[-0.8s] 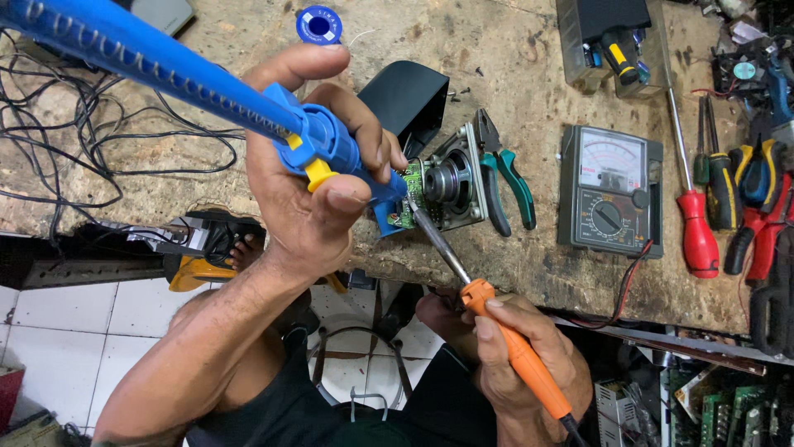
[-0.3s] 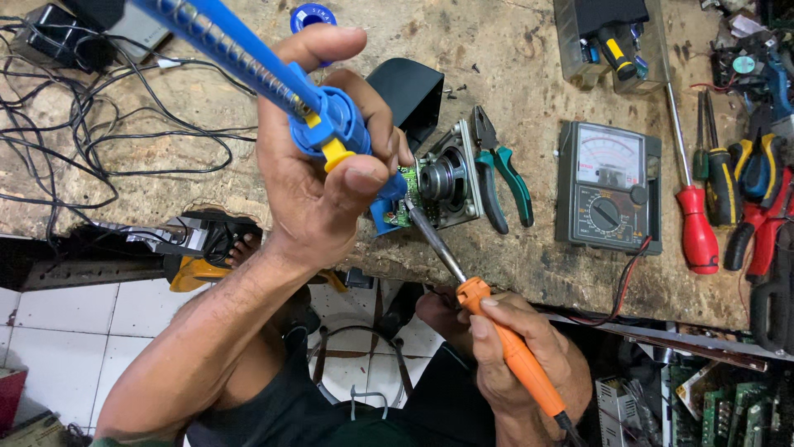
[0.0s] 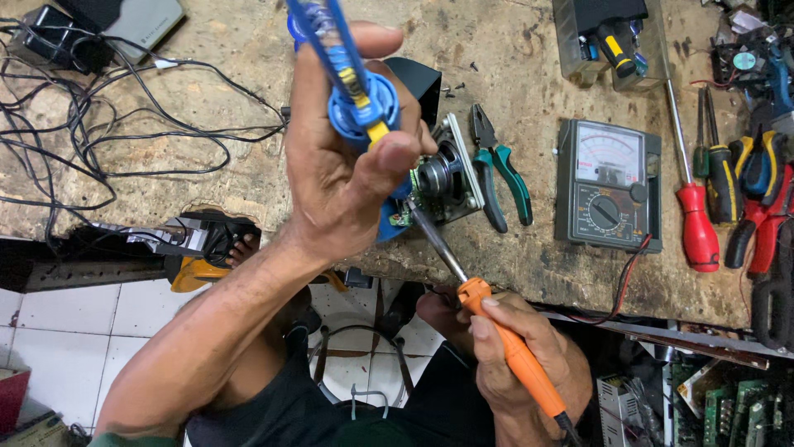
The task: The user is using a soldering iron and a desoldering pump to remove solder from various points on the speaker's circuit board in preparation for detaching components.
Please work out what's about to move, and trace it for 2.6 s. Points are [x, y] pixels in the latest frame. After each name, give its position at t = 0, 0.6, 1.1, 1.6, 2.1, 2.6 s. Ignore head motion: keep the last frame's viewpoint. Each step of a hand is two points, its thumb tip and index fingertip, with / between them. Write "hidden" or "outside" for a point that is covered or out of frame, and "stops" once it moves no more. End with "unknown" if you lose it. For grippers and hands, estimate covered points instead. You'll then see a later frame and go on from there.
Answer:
blue desoldering pump: [356, 97] [138, 133] [392, 363] [400, 363] [437, 389] [375, 373]
orange-handled soldering iron: [491, 318] [654, 387] [524, 391] [533, 412] [664, 415] [527, 386]
left hand: [400, 140]/[390, 44] [269, 239]/[263, 99] [456, 364]/[454, 350] [459, 370]/[464, 359] [480, 444]/[451, 373] [462, 393]/[464, 372]
right hand: [482, 320]/[490, 306] [633, 389]/[669, 404] [534, 441]/[509, 408] outside/[510, 375] outside/[612, 411] outside/[488, 416]

